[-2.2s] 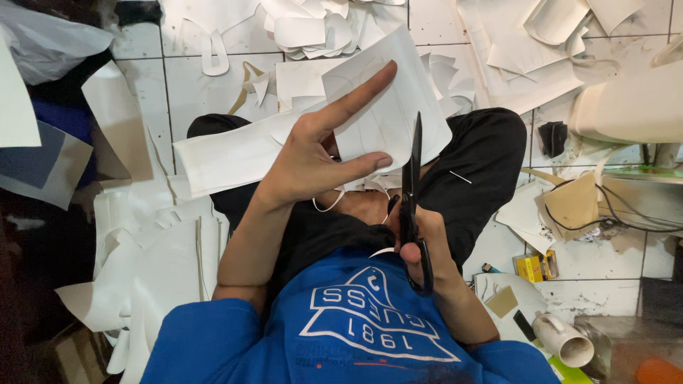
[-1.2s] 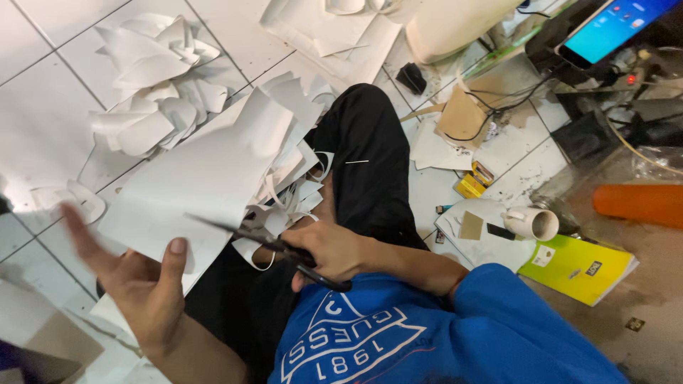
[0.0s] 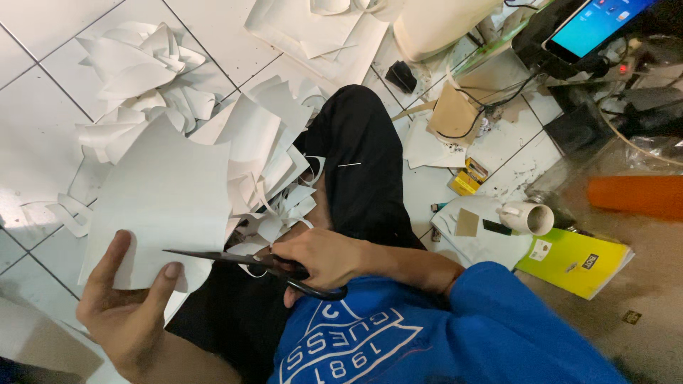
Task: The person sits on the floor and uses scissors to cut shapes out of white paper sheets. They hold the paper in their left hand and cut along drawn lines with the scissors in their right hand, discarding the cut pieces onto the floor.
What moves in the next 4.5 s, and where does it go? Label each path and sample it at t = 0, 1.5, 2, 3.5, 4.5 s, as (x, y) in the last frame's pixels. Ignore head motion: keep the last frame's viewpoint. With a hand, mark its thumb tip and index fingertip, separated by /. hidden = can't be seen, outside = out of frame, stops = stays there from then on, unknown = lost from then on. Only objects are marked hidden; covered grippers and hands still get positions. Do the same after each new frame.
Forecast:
large black scissors: (258, 263) (268, 268) (259, 280) (269, 274) (269, 266)
small white paper piece: (160, 208) (144, 246) (129, 270) (157, 280) (172, 277)
left hand: (173, 273)/(122, 246) (187, 268)/(116, 226) (169, 285)/(90, 246) (199, 306)/(119, 239) (219, 299)/(131, 230)
right hand: (287, 311)/(288, 273) (289, 328)/(275, 292) (279, 341)/(258, 285) (282, 327)/(289, 295) (276, 311)/(291, 287)

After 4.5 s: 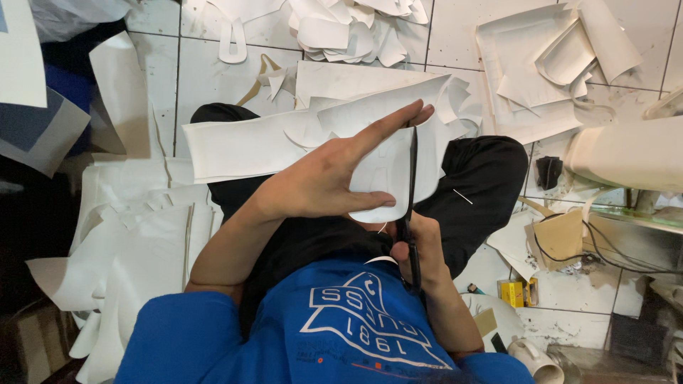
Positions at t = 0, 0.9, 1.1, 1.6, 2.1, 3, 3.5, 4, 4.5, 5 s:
large black scissors: (410, 219) (520, 148) (467, 141) (397, 196) (398, 194) (404, 202) (405, 197) (405, 201) (405, 207) (406, 209)
small white paper piece: (390, 165) (405, 120) (356, 106) (357, 114) (363, 115) (375, 101) (402, 112) (414, 113) (418, 116) (422, 136)
left hand: (389, 211)/(419, 109) (359, 193)/(371, 190) (384, 143)/(365, 110) (387, 150)/(367, 115) (390, 154)/(372, 119) (392, 150)/(374, 97) (401, 165)/(373, 123) (395, 163)/(390, 109) (391, 167)/(397, 103) (399, 173)/(403, 111)
right hand: (402, 258)/(396, 248) (440, 150)/(462, 148) (433, 181)/(406, 156) (388, 242)/(370, 204) (391, 252)/(377, 219) (402, 250)/(391, 240) (402, 250)/(385, 227) (404, 256)/(389, 237) (399, 259)/(393, 250) (407, 263)/(392, 247)

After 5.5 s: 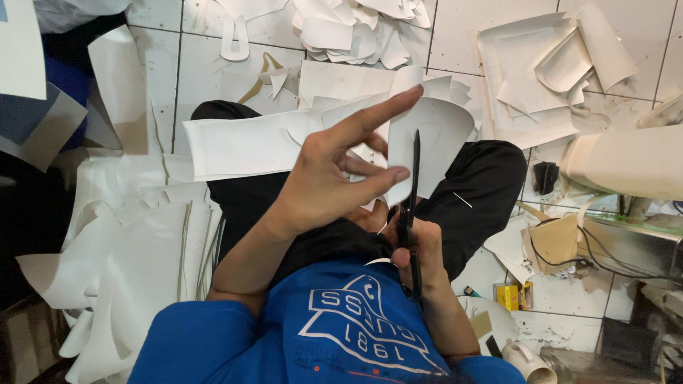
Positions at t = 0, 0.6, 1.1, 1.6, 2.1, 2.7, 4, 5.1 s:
large black scissors: (411, 215) (411, 221) (412, 230) (412, 215) (421, 212) (427, 206) (421, 214) (417, 215)
small white paper piece: (429, 144) (431, 165) (434, 165) (434, 179) (441, 181) (461, 161) (457, 171) (452, 167)
left hand: (402, 182)/(410, 102) (408, 179)/(420, 130) (414, 194)/(413, 130) (410, 168)/(405, 156) (409, 167)/(405, 159) (416, 180)/(405, 176) (412, 187)/(404, 187) (410, 175)/(398, 181)
right hand: (402, 265)/(389, 252) (416, 270)/(393, 248) (415, 270)/(393, 252) (439, 274)/(388, 216) (439, 276)/(394, 228) (443, 271)/(399, 250) (442, 279)/(400, 256) (448, 276)/(394, 255)

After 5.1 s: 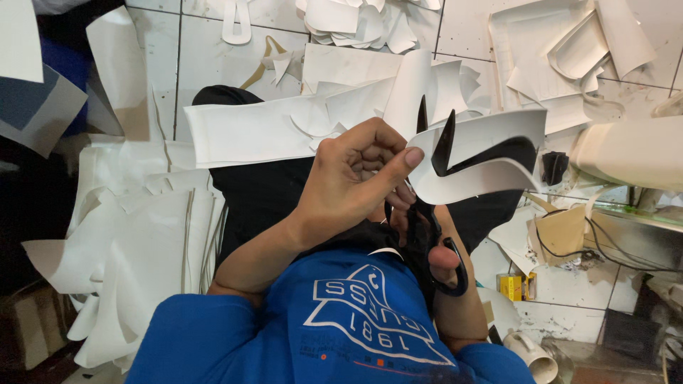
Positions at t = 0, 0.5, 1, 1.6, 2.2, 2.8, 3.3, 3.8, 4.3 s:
large black scissors: (425, 205) (427, 202) (422, 200) (426, 203) (424, 213) (422, 209) (414, 205) (412, 210) (413, 215)
small white paper piece: (464, 155) (458, 140) (443, 128) (443, 129) (450, 136) (455, 131) (443, 129) (444, 145) (439, 156)
left hand: (420, 162)/(407, 169) (418, 172)/(391, 166) (402, 152)/(419, 119) (412, 156)/(419, 120) (419, 168)/(424, 117) (423, 168)/(425, 115) (411, 139)/(422, 93) (414, 157)/(410, 133) (415, 172)/(412, 137)
right hand: (457, 268)/(400, 245) (470, 268)/(414, 251) (478, 261)/(392, 221) (470, 267)/(410, 252) (457, 280)/(409, 254) (432, 270)/(405, 253) (418, 263)/(402, 251) (407, 259)/(392, 236) (412, 260)/(391, 228)

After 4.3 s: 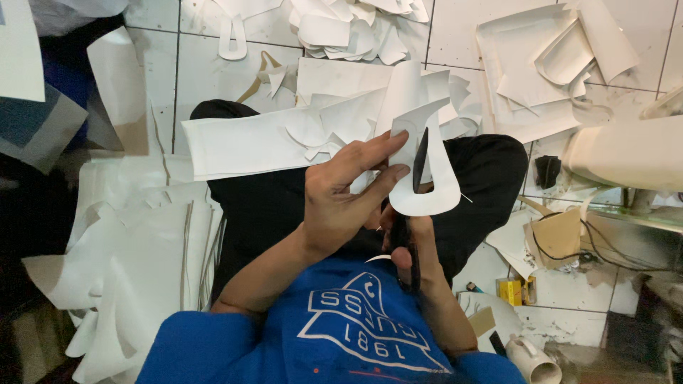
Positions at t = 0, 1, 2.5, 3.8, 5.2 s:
large black scissors: (406, 221) (413, 208) (409, 191) (455, 168) (439, 122)
small white paper piece: (425, 162) (422, 177) (354, 98) (249, 38) (249, 38)
large curled white paper sheet: (400, 92) (400, 92) (400, 92) (400, 92) (402, 107)
left hand: (404, 178)/(400, 145) (405, 185)/(411, 151) (349, 124)/(349, 84) (259, 67)/(256, 66) (394, 156)/(372, 130)
right hand: (405, 264)/(386, 234) (407, 257)/(391, 230) (401, 227)/(407, 232) (436, 182)/(435, 190) (391, 161)/(429, 152)

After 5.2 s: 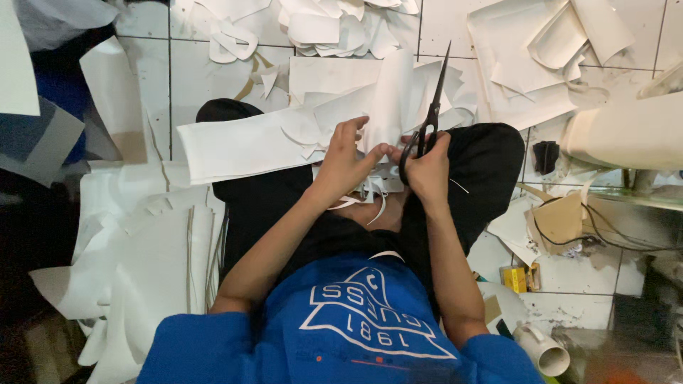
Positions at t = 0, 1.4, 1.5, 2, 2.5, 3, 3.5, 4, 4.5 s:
large black scissors: (432, 115) (444, 141) (467, 138) (490, 141) (494, 141) (472, 157) (401, 210) (405, 213) (410, 216)
large curled white paper sheet: (390, 105) (366, 121) (368, 117) (350, 110) (405, 133) (401, 91) (417, 86) (429, 101) (436, 103)
left hand: (388, 152)/(365, 127) (342, 112)/(381, 124) (343, 116)/(377, 124) (308, 109)/(355, 101) (366, 128)/(372, 84) (362, 142)/(357, 89) (389, 156)/(388, 85) (405, 173)/(403, 100) (411, 176)/(413, 105)
right hand: (387, 157)/(424, 145) (394, 176)/(432, 159) (410, 168)/(451, 153) (427, 168)/(459, 168) (416, 169)/(434, 176) (468, 175)/(437, 164) (402, 257)/(379, 217) (404, 263)/(386, 226) (412, 268)/(390, 233)

